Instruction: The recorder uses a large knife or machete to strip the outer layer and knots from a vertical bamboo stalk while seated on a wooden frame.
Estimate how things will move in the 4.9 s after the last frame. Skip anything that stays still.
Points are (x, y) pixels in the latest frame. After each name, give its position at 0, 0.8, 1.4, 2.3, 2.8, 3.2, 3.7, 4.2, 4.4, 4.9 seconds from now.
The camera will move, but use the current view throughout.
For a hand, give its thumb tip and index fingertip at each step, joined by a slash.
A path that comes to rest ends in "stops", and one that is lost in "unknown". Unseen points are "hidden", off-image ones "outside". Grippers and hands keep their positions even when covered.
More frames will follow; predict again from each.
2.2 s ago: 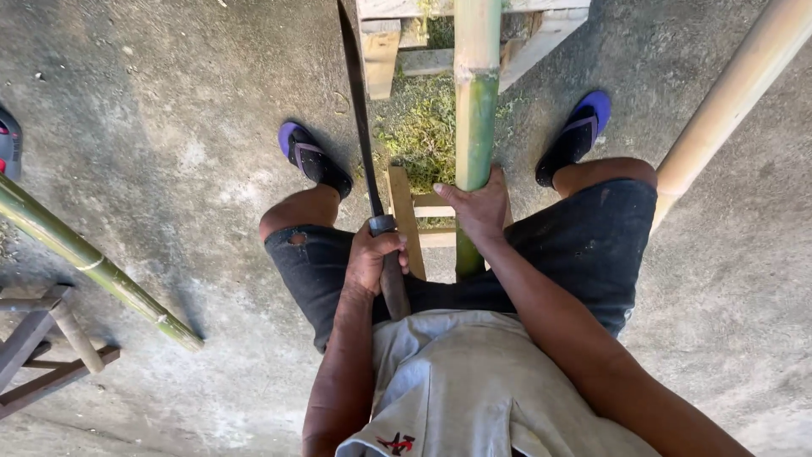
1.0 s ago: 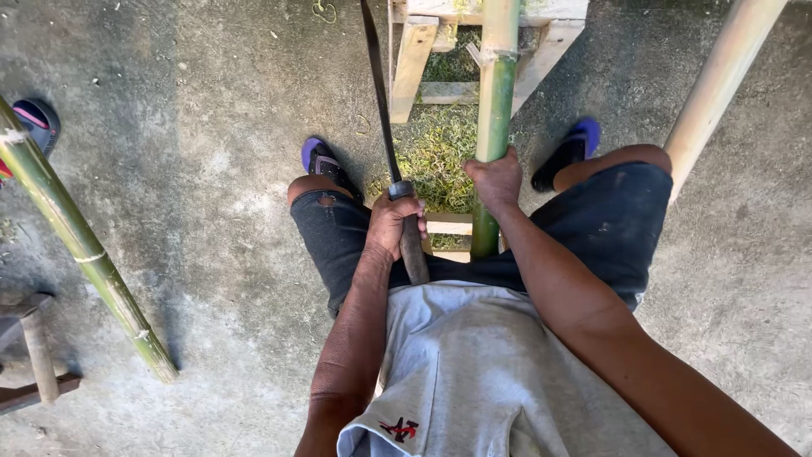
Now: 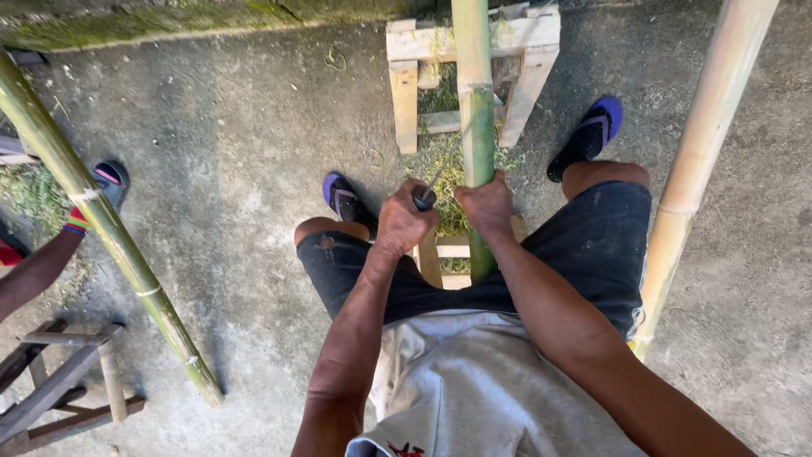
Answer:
machete with wooden handle: (425, 196) (474, 123) (465, 95) (478, 106) (487, 108) (483, 97) (485, 81) (442, 66) (485, 92) (456, 91)
left hand: (433, 211)/(424, 186) (416, 143)/(403, 129) (404, 103)/(398, 93) (413, 120)/(402, 116) (413, 121)/(407, 117) (415, 108)/(404, 104) (414, 119)/(402, 108) (411, 114)/(399, 107) (415, 120)/(405, 111) (403, 95)/(394, 92)
right hand: (459, 187)/(487, 174) (460, 180)/(485, 165) (463, 176)/(484, 167) (461, 183)/(480, 166) (462, 179)/(485, 160) (461, 176)/(483, 162) (460, 182)/(474, 160) (465, 185)/(476, 169) (466, 186)/(479, 169) (469, 188)/(484, 169)

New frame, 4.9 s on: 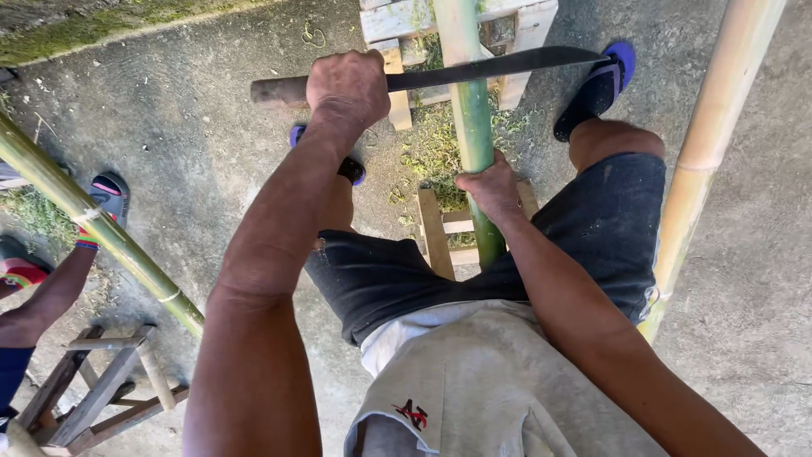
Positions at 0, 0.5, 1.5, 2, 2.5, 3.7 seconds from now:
machete with wooden handle: (434, 77) (439, 53) (487, 92) (461, 107) (439, 89) (451, 98)
partly peeled green bamboo pole: (471, 114) (471, 116) (466, 114) (471, 119) (456, 139) (456, 139)
left hand: (374, 91)/(365, 88) (358, 90)/(353, 80) (405, 127)/(396, 121) (394, 127)/(385, 130) (407, 132)/(397, 131) (435, 117)/(407, 126)
right hand: (462, 182)/(478, 156) (460, 179)/(472, 156) (455, 178)/(470, 158) (455, 179)/(483, 155) (518, 47)/(531, 24) (515, 89)/(529, 73)

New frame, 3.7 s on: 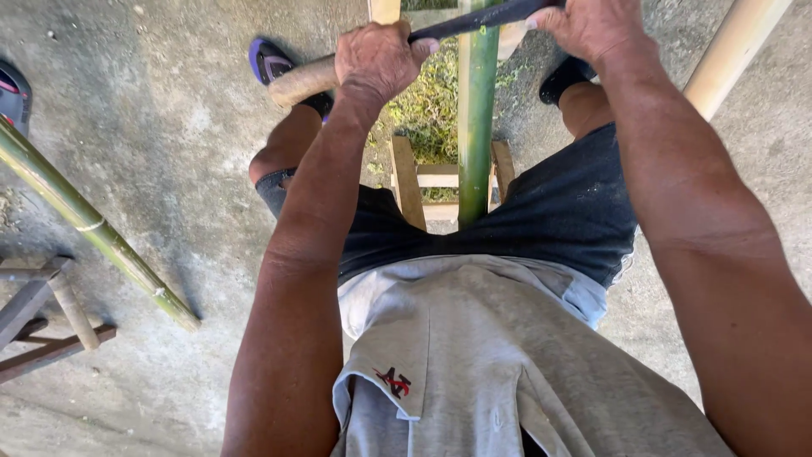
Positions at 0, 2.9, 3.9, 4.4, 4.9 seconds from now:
machete with wooden handle: (457, 25) (458, 34) (477, 90) outside (428, 3)
left hand: (438, 45)/(403, 52) (446, 50)/(409, 59) (443, 104)/(411, 119) outside (449, 4)/(419, 13)

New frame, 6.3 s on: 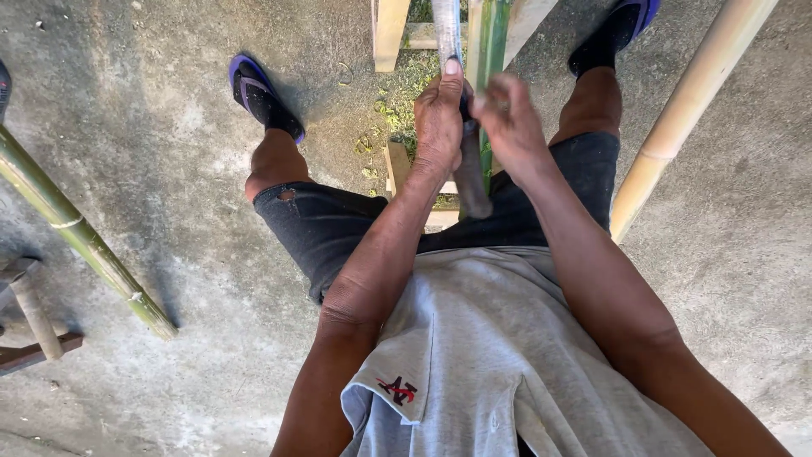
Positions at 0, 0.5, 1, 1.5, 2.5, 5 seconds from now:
machete with wooden handle: (449, 51) (485, 70) (509, 7) (493, 18) (489, 112) hidden
left hand: (454, 68)/(468, 96) (452, 70)/(435, 48) (432, 26)/(406, 32) (430, 30)/(400, 33) (434, 123)/(398, 135) unknown
right hand: (474, 106)/(486, 92) (547, 133)/(554, 96) (579, 30)/(590, 10) (558, 31)/(574, 30) (545, 106)/(556, 103) unknown

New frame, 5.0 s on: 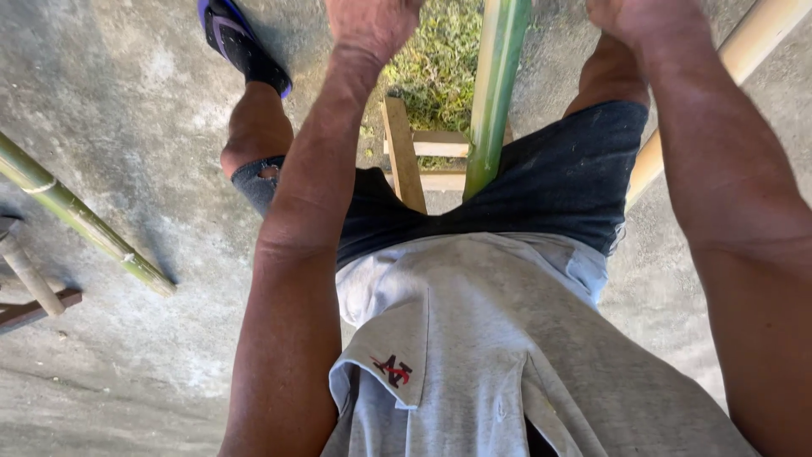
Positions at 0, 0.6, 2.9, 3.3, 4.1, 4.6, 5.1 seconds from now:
machete with wooden handle: hidden (501, 57) outside outside (491, 149) outside (501, 51)

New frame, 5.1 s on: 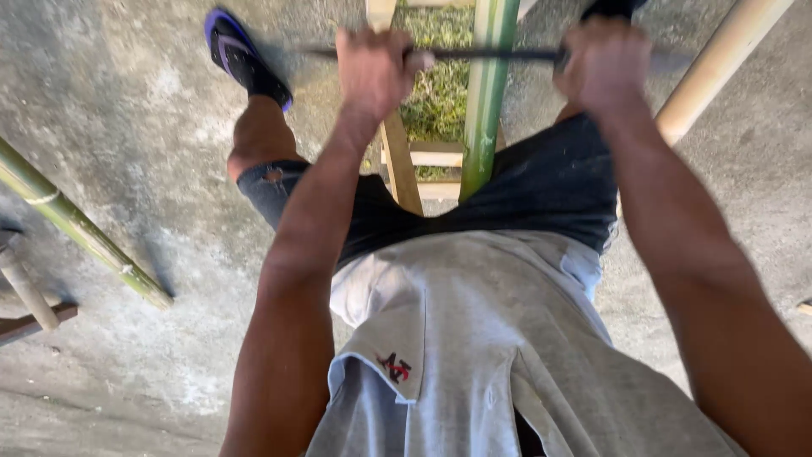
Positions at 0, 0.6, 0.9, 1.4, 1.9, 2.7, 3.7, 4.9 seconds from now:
machete with wooden handle: (497, 53) (488, 154) (504, 18) (491, 115) (503, 93) outside (488, 134) outside
left hand: (435, 64)/(406, 67) (435, 154)/(413, 149) (434, 30)/(406, 32) (437, 117)/(409, 122) (437, 97)/(411, 106) outside (434, 128)/(409, 127) outside
right hand: (564, 74)/(574, 50) (545, 158)/(551, 144) (577, 27)/(595, 11) (566, 113)/(571, 115) (573, 103)/(579, 100) outside (554, 139)/(558, 128) outside

